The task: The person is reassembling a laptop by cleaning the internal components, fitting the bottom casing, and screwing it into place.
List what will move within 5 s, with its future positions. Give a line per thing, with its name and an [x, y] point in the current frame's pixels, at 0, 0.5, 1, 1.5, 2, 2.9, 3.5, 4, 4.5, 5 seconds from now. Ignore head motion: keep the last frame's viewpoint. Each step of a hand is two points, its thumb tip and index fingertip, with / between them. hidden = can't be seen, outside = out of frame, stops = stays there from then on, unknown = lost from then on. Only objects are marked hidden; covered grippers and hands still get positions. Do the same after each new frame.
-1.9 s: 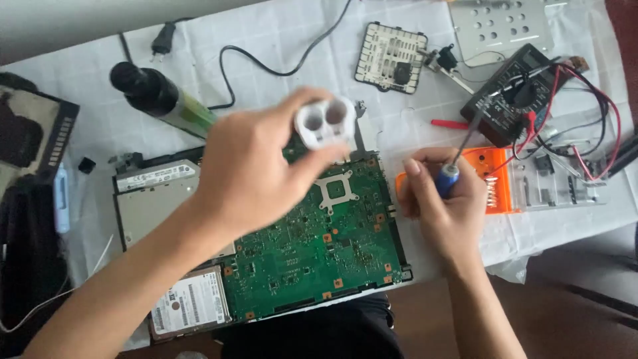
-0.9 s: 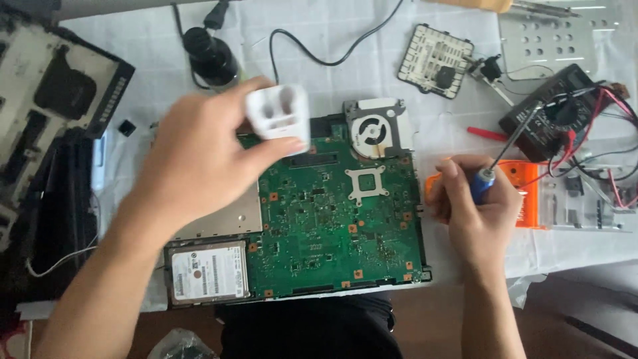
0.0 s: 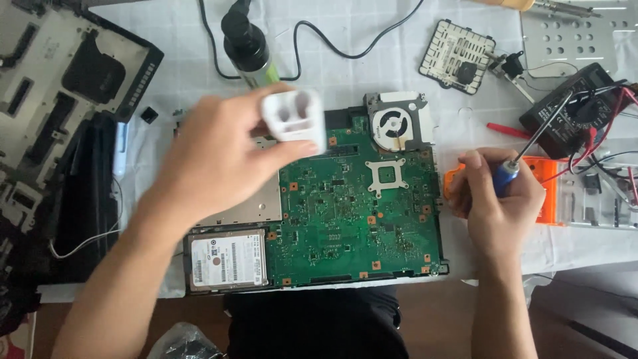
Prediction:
white plastic cleaning brush: [296, 120] [399, 93] [264, 116] [275, 176] [280, 294] [304, 247] [287, 200] [326, 219] [333, 164] [357, 172]
blue-handled screwdriver: [509, 167] [510, 166] [511, 166] [510, 168] [513, 168] [511, 171] [454, 204] [456, 195] [461, 190] [462, 190]
left hand: [311, 148]/[314, 109] [403, 131]/[390, 106] [288, 146]/[280, 105] [294, 201]/[291, 168] [292, 332]/[293, 301] [318, 274]/[321, 248] [313, 230]/[301, 183] [342, 235]/[342, 213] [357, 188]/[346, 146] [376, 201]/[369, 163]
right hand: [471, 152]/[465, 168] [471, 151]/[467, 170] [475, 150]/[466, 163] [474, 151]/[468, 167] [473, 150]/[471, 165] [473, 152]/[468, 168] [408, 204]/[424, 188] [428, 177]/[442, 190] [431, 176]/[442, 184] [435, 175]/[442, 184]

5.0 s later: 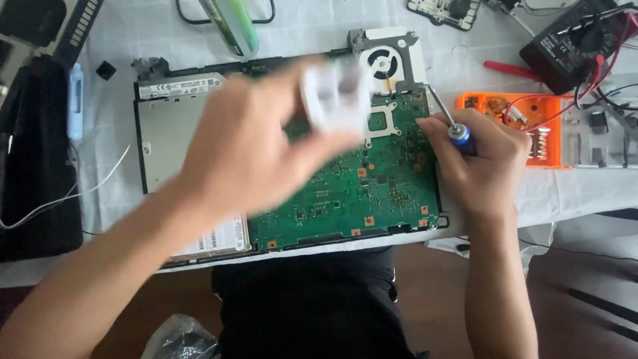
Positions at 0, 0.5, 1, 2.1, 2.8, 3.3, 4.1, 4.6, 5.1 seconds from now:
white plastic cleaning brush: [336, 99] [357, 173] [392, 243] [457, 243] [450, 125] [454, 55] [475, 41] outside outside
blue-handled screwdriver: [458, 133] [455, 133] [455, 133] [469, 130] [491, 122] [515, 118] [510, 118] stops
left hand: [359, 130]/[350, 89] [377, 199]/[372, 161] [382, 233]/[393, 220] [444, 237]/[461, 222] [472, 160]/[465, 112] [476, 93]/[469, 67] [491, 76]/[478, 48] [475, 16]/outside outside
right hand: [427, 119]/[435, 129] [425, 120]/[436, 131] [425, 121]/[434, 129] [442, 119]/[438, 128] [471, 123]/[456, 118] [487, 101]/[467, 109] [482, 101]/[464, 112] [478, 103]/[460, 116] [477, 101]/[458, 115]

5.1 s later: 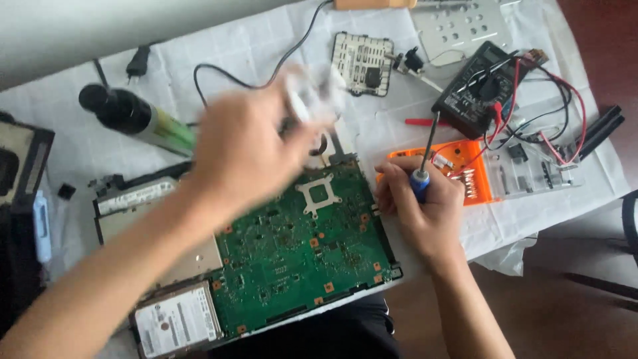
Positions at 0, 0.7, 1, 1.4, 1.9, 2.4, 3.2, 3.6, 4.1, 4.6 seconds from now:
white plastic cleaning brush: [314, 96] [288, 148] [254, 122] [188, 157] [79, 175] [124, 183] [126, 173] [179, 193] [199, 289] [177, 324]
blue-handled screwdriver: [421, 176] [421, 174] [421, 174] [419, 173] [418, 172] [419, 169] [419, 168] [419, 169] [414, 172] [378, 206]
left hand: [332, 108]/[323, 93] [305, 161]/[301, 124] [282, 150]/[259, 112] [213, 181]/[191, 140] [118, 196]/[78, 165] [151, 207]/[140, 176] [156, 196]/[140, 163] [204, 220]/[192, 184] [222, 321]/[211, 280] [204, 349]/[198, 312]
right hand: [392, 165]/[381, 177] [391, 166]/[382, 176] [390, 167]/[381, 176] [389, 165]/[380, 177] [385, 162]/[380, 175] [386, 159]/[379, 175] [386, 158]/[378, 173] [389, 159]/[379, 170] [381, 164]/[374, 177] [342, 225]/[360, 197]

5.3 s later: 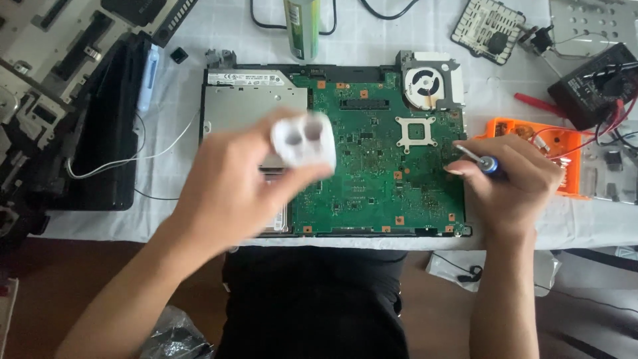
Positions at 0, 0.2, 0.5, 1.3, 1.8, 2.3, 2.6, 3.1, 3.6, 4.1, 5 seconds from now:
white plastic cleaning brush: [304, 142] [304, 115] [330, 126] [356, 100] [374, 99] [405, 85] [460, 225] [492, 244] [512, 266] [487, 189] [323, 44]
blue-handled screwdriver: [486, 164] [492, 160] [497, 158] [499, 157] [493, 159] [491, 158] [494, 160] [506, 158] [538, 145] [534, 147] [523, 150]
left hand: [328, 169]/[322, 137] [329, 139]/[318, 102] [348, 159]/[352, 123] [378, 127]/[368, 82] [397, 127]/[390, 90] [426, 114]/[418, 65] [468, 249]/[461, 219] [485, 255]/[489, 231] [507, 287]/[497, 251] [493, 216]/[483, 192] [339, 76]/[342, 31]
right hand: [448, 165]/[463, 148] [459, 157]/[467, 146] [465, 154]/[468, 146] [466, 142]/[468, 148] [459, 154]/[466, 146] [456, 152]/[466, 145] [461, 147]/[470, 145] [480, 139]/[488, 159] [515, 127]/[503, 143] [510, 129]/[501, 148] [500, 131]/[488, 157]

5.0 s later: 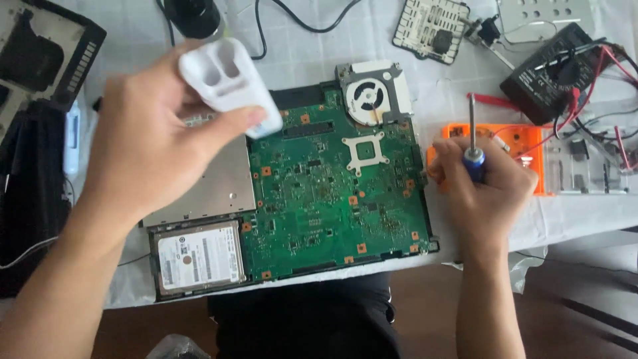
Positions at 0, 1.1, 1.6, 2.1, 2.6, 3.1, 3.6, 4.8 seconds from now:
white plastic cleaning brush: [229, 86] [420, 72] [400, 102] [361, 125] [402, 109] [433, 108] [462, 203] [381, 206]
blue-handled screwdriver: [474, 157] [482, 156] [482, 152] [482, 151] [467, 157] [475, 148] stops
left hand: [256, 116]/[248, 68] [434, 103]/[437, 72] [414, 137]/[414, 112] [381, 161]/[380, 131] [424, 145]/[416, 100] [450, 137]/[436, 108] [472, 233]/[466, 196] [404, 244]/[391, 195]
right hand: [448, 139]/[440, 167] [457, 140]/[446, 160] [460, 139]/[448, 154] [456, 138]/[446, 159] [443, 146]/[442, 165] [452, 140]/[445, 159] [449, 138]/[448, 146] [448, 141]/[445, 149]

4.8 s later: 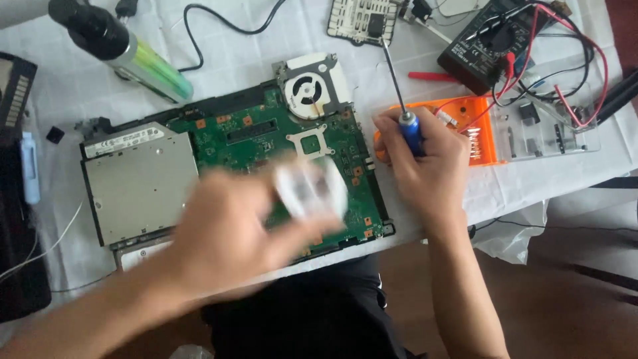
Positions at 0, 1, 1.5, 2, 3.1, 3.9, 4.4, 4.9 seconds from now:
white plastic cleaning brush: [311, 191] [218, 131] [158, 142] [143, 178] [294, 39] [300, 45] [323, 44] [341, 38]
left hand: [334, 225]/[323, 180] [245, 151]/[225, 137] [189, 157]/[170, 128] [170, 200]/[160, 169] [315, 57]/[293, 45] [319, 73]/[317, 51] [345, 71]/[336, 37] [357, 77]/[343, 50]

